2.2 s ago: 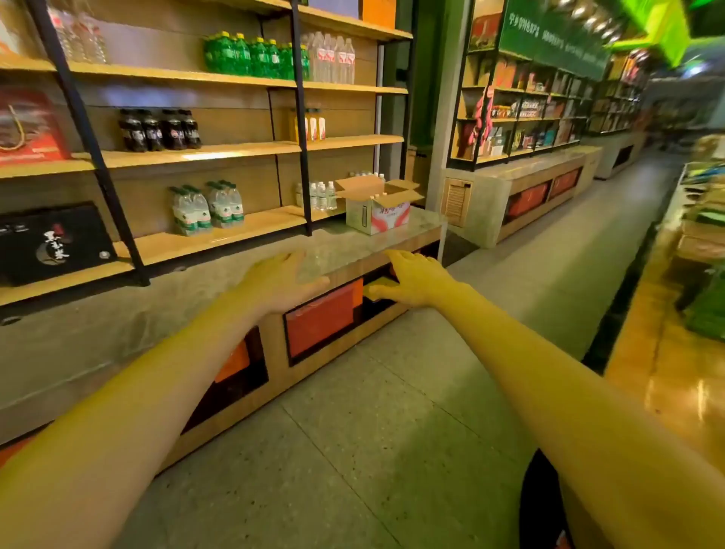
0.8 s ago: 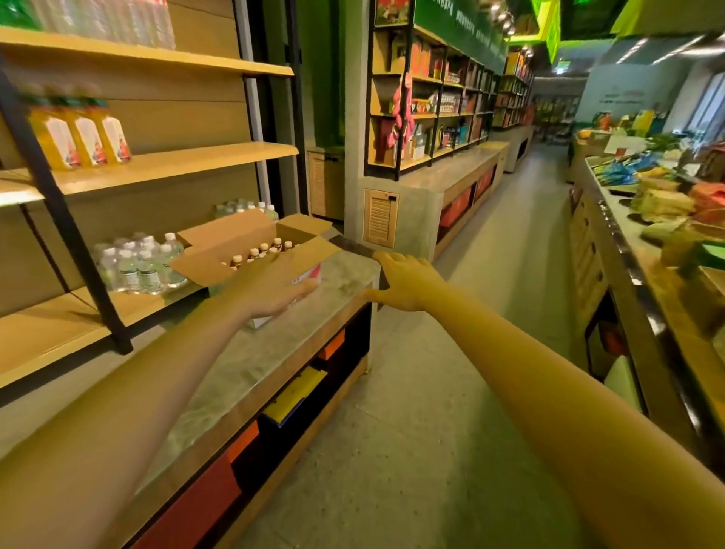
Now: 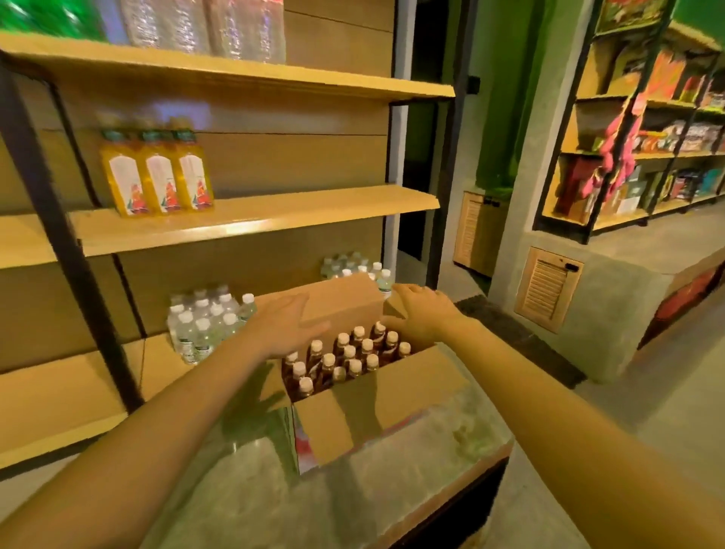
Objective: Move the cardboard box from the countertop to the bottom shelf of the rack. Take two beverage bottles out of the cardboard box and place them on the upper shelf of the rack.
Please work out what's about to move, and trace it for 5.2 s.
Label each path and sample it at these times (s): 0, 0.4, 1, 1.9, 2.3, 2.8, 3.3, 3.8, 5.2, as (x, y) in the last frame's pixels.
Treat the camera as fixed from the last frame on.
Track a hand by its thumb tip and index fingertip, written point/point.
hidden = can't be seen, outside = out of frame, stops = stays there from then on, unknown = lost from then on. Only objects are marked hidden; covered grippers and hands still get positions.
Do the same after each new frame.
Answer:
Nescafe coffee bottle: hidden (297, 360) (297, 360) (294, 370) (296, 358) (306, 270) (315, 166) (294, 171) (278, 166)
Nescafe coffee bottle: hidden (318, 354) (318, 354) (314, 359) (314, 351) (329, 261) (343, 169) (324, 164) (298, 164)
left hand: (332, 322)/(312, 291) (336, 286)/(309, 272) (309, 331)/(290, 339) (305, 365)/(285, 373) (305, 353)/(293, 354) (313, 257)/(307, 259) (325, 139)/(316, 143) (301, 149)/(292, 156) (287, 151)/(274, 148)
right hand: (375, 317)/(389, 284) (352, 285)/(348, 264) (321, 326)/(318, 316) (307, 363)/(315, 358) (306, 351)/(312, 346) (319, 255)/(323, 253) (331, 144)/(332, 152) (311, 144)/(314, 148) (286, 151)/(291, 146)

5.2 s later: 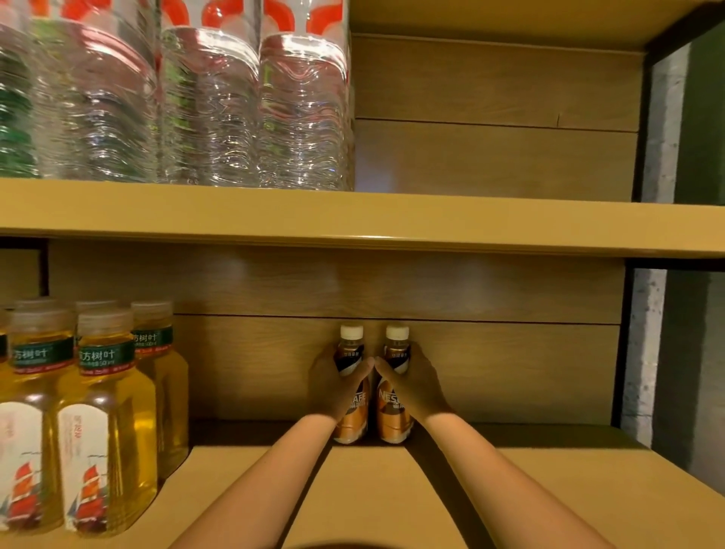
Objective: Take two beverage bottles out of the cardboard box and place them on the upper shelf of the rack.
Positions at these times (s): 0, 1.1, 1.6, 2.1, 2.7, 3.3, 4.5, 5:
Nescafe coffee bottle: outside outside outside outside outside outside (340, 519) (353, 412)
Nescafe coffee bottle: outside outside outside outside outside outside (466, 511) (405, 408)
left hand: (373, 359)/(354, 344) outside unknown
right hand: (371, 359)/(390, 341) outside unknown

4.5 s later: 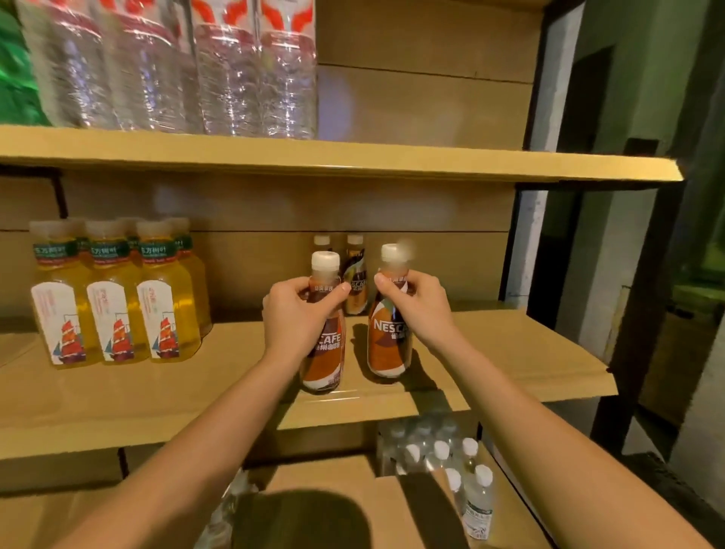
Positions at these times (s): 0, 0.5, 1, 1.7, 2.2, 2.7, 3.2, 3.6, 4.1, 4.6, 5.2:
Nescafe coffee bottle: (324, 326) (326, 291) (326, 289) stops
Nescafe coffee bottle: (390, 315) (361, 288) stops
Nescafe coffee bottle: outside outside outside outside outside outside outside outside outside outside (275, 546)
Nescafe coffee bottle: outside outside outside outside outside outside outside outside outside outside (339, 524)
left hand: (347, 282)/(327, 278) (333, 266)/(324, 283) (339, 257)/(330, 266) (335, 272)/(318, 297) (298, 347)/(264, 300) outside/(233, 493) outside outside outside outside (306, 503)/(295, 486)
right hand: (374, 276)/(376, 281) (353, 262)/(358, 271) (348, 255)/(356, 260) (353, 270)/(366, 283) (329, 338)/(350, 290) outside/(310, 508) outside outside outside outside (332, 489)/(326, 475)

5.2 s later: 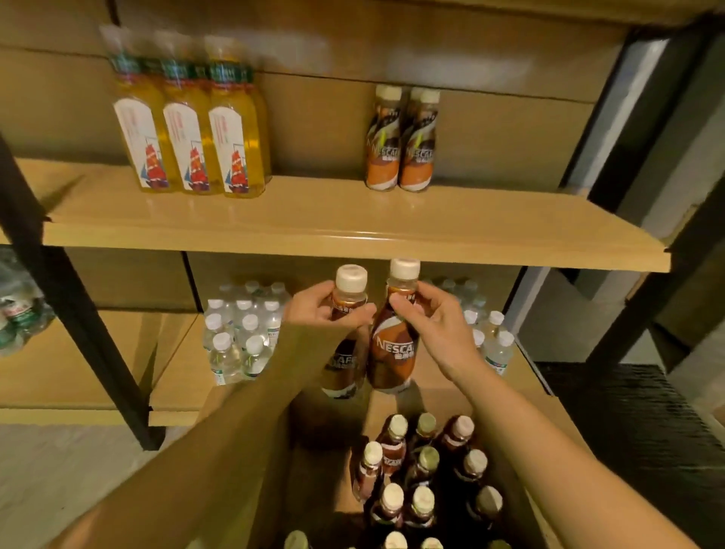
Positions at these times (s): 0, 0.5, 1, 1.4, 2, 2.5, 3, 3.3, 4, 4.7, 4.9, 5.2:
Nescafe coffee bottle: (344, 335) (398, 165) (391, 159) (388, 158) stops
Nescafe coffee bottle: (395, 329) (456, 171) (439, 160) (424, 163) stops
Nescafe coffee bottle: (296, 542) (296, 542) (296, 542) (296, 542) (296, 542) (296, 542) (296, 542) (296, 542) (296, 542) outside outside (309, 530)
Nescafe coffee bottle: outside outside outside outside outside outside outside outside outside outside outside (341, 548)
left hand: (370, 310)/(361, 297) (432, 114)/(408, 113) (417, 118)/(395, 126) (404, 122)/(389, 142) (411, 132)/(390, 139) (402, 164)/(351, 110) (350, 243)/(319, 185) (355, 349)/(332, 287) outside/(323, 488) outside/(311, 533) outside/(309, 531) (305, 536)/(306, 515)
right hand: (393, 302)/(388, 291) (454, 119)/(447, 122) (437, 118)/(437, 126) (422, 129)/(421, 145) (422, 130)/(425, 135) (407, 157)/(429, 111) (373, 234)/(397, 178) (357, 345)/(367, 287) (381, 541)/(349, 499) outside/(344, 546) outside outside/(344, 539)

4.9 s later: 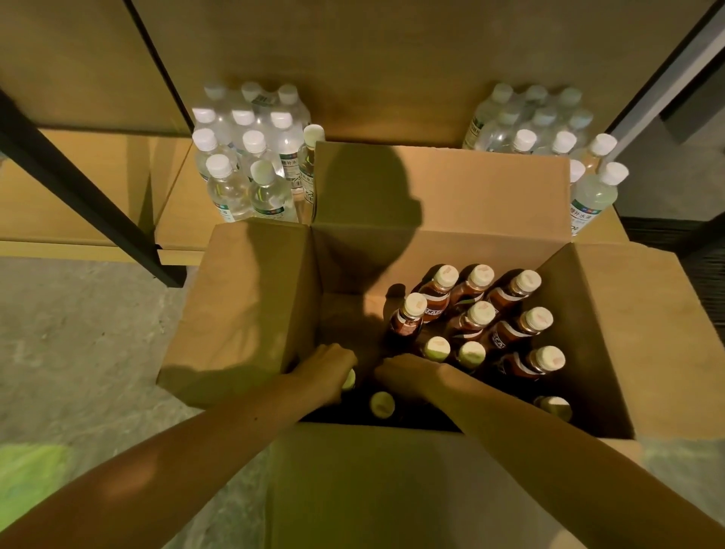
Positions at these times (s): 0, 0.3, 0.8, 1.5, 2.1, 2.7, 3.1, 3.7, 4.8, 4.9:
Nescafe coffee bottle: (344, 389) (345, 375) (343, 282) outside outside outside outside outside stops
Nescafe coffee bottle: (382, 409) (379, 392) (408, 320) outside outside outside outside outside stops
left hand: (337, 392)/(344, 371) (340, 379)/(340, 359) (355, 258)/(356, 223) unknown
right hand: (382, 392)/(375, 387) (386, 398)/(380, 380) (405, 320)/(401, 309) unknown

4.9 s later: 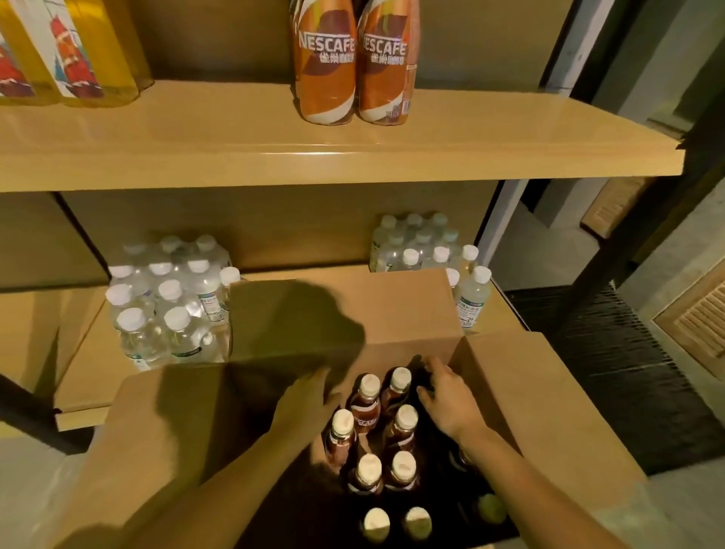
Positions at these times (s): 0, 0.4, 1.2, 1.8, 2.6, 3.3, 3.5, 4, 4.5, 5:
Nescafe coffee bottle: (364, 405) (366, 401) (363, 403) (331, 371) (420, 41) (325, 47) (323, 48) (331, 54) (328, 41) (328, 41)
Nescafe coffee bottle: (394, 393) (395, 391) (396, 391) (397, 355) (548, 24) (411, 49) (410, 49) (407, 47) (408, 40) (408, 40)
left hand: (342, 388)/(331, 362) (357, 409)/(346, 383) (383, 400)/(370, 393) (359, 360)/(338, 368) outside outside outside outside (357, 198)/(285, 112) (351, 423)/(318, 360)
right hand: (421, 386)/(422, 365) (396, 400)/(399, 382) (380, 398)/(387, 390) (381, 349)/(395, 342) outside outside outside outside (429, 170)/(430, 121) (411, 412)/(414, 380)

